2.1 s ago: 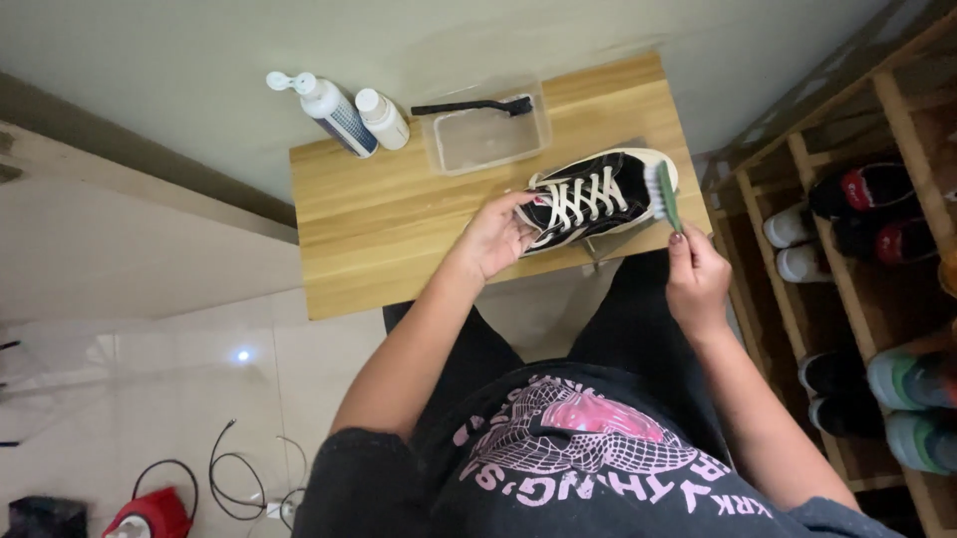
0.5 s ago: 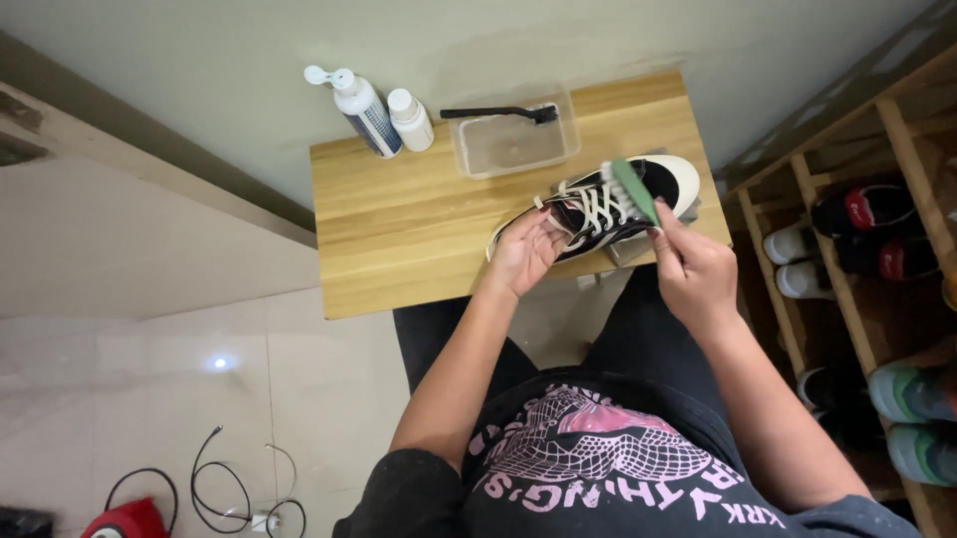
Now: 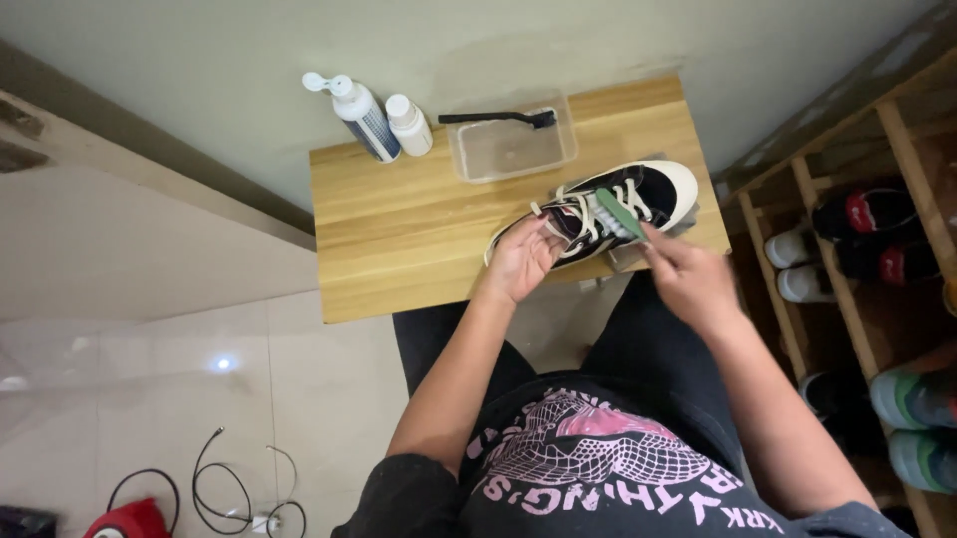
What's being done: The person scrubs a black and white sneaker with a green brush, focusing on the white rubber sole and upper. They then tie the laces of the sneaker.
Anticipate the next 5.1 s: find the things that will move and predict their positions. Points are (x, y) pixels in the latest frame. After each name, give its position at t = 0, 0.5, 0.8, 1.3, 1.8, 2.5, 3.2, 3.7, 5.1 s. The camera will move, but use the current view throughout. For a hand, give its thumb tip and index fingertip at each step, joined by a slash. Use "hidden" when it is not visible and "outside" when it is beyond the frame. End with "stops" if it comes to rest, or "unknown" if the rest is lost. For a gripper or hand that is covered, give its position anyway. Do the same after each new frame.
green scrub brush: (621, 218) (637, 217) (657, 204) (657, 205) (649, 218) (642, 207) (606, 229) (632, 214) (719, 236)
white shoelace: (597, 211) (597, 211) (597, 211) (597, 211) (597, 211) (597, 211) (597, 211) (597, 211) (608, 191)
left hand: (544, 215)/(557, 213) (544, 214)/(556, 213) (547, 212)/(553, 215) (553, 214)/(556, 218) (554, 212)/(556, 215) (556, 213)/(548, 219) (556, 223)/(552, 222) (558, 220)/(553, 218) (571, 213)/(588, 215)
right hand: (648, 251)/(640, 234) (657, 251)/(651, 232) (684, 238)/(683, 234) (679, 236)/(678, 225) (670, 252)/(667, 240) (661, 246)/(659, 226) (627, 264)/(621, 255) (650, 250)/(643, 236) (720, 263)/(715, 251)

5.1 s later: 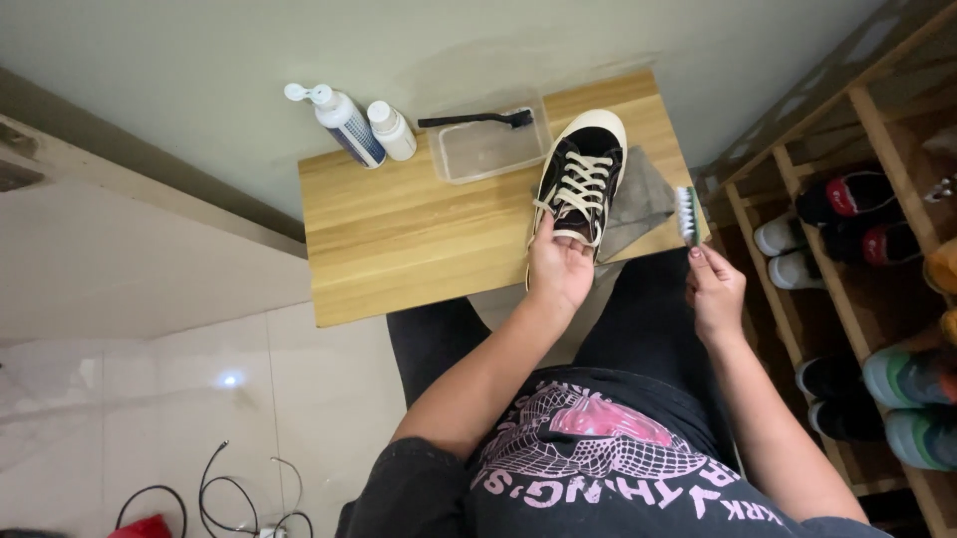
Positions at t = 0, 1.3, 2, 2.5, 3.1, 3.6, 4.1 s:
black and white sneaker: (579, 194) (570, 199) (571, 200) (572, 203) (579, 206) (580, 207) (592, 211)
green scrub brush: (689, 223) (638, 128) (640, 136) stops
left hand: (548, 208)/(564, 210) (565, 263)/(571, 241) (546, 249)/(532, 213) (550, 259)/(542, 231) (537, 249)/(539, 203) (542, 229)/(545, 236) (532, 214)/(536, 204)
right hand: (695, 250)/(690, 238) (650, 156)/(651, 134) (577, 287)/(587, 218) (601, 235)/(584, 219) (648, 217)/(639, 231) (705, 221)/(681, 236) (637, 226)/(640, 212)

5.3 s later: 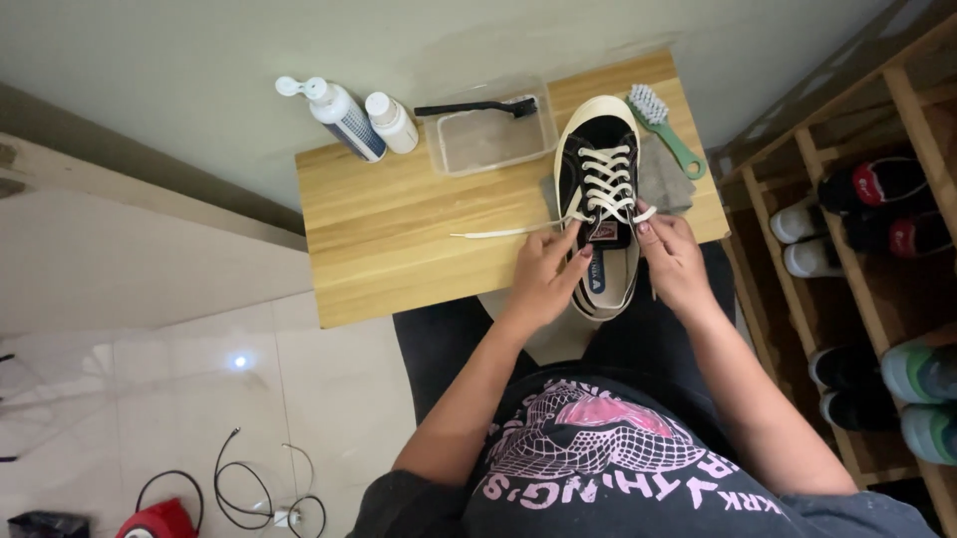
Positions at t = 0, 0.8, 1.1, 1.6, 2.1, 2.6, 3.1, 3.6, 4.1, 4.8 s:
left hand: (589, 251)/(578, 220) (595, 211)/(592, 209) (588, 200)/(592, 197) (623, 195)/(625, 189) (667, 245)/(668, 242) (686, 285)/(689, 279) (629, 258)/(631, 272) (641, 252)/(624, 262) (489, 235)/(497, 247) (596, 243)/(588, 225)
right hand: (644, 226)/(638, 212) (638, 207)/(645, 192) (655, 198)/(662, 182) (670, 212)/(681, 200) (660, 248)/(666, 228) (713, 210)/(652, 189) (635, 281)/(632, 262) (643, 215)/(639, 207) (824, 203)/(825, 195) (621, 232)/(621, 219)

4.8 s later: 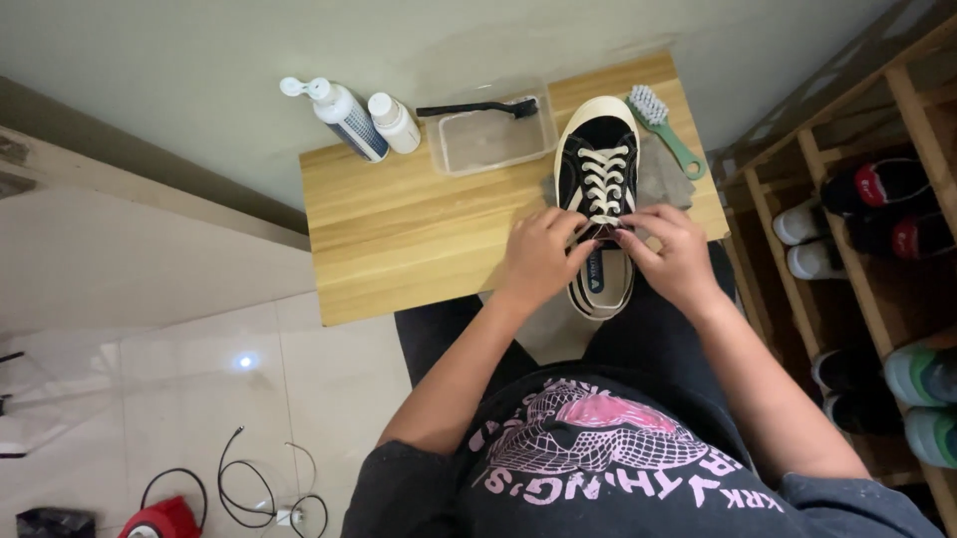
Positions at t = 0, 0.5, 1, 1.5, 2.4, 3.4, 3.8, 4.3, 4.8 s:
left hand: (594, 242)/(587, 224) (578, 224)/(582, 217) (559, 235)/(565, 234) (598, 260)/(585, 209) (577, 224)/(597, 204) (582, 234)/(581, 232) (569, 235)/(569, 238) (566, 248)/(570, 254) (576, 252)/(576, 249)
right hand: (620, 232)/(619, 219) (643, 218)/(638, 219) (667, 228)/(661, 228) (612, 251)/(602, 194) (628, 222)/(607, 184) (636, 226)/(636, 219) (649, 228)/(652, 227) (871, 131)/(884, 118) (906, 81)/(940, 65)

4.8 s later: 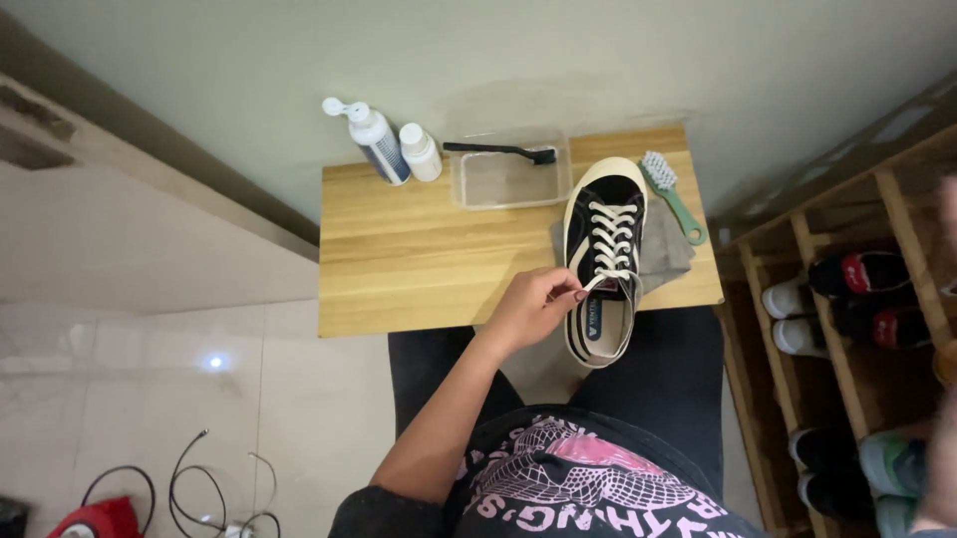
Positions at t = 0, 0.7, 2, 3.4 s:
left hand: (580, 299)/(581, 296) (614, 287)/(611, 292) (614, 265)/(620, 249) (533, 324)/(526, 294)
right hand: (895, 186)/(926, 176) (629, 285)/(632, 278) (633, 263)/(626, 253) (725, 262)/(726, 258)

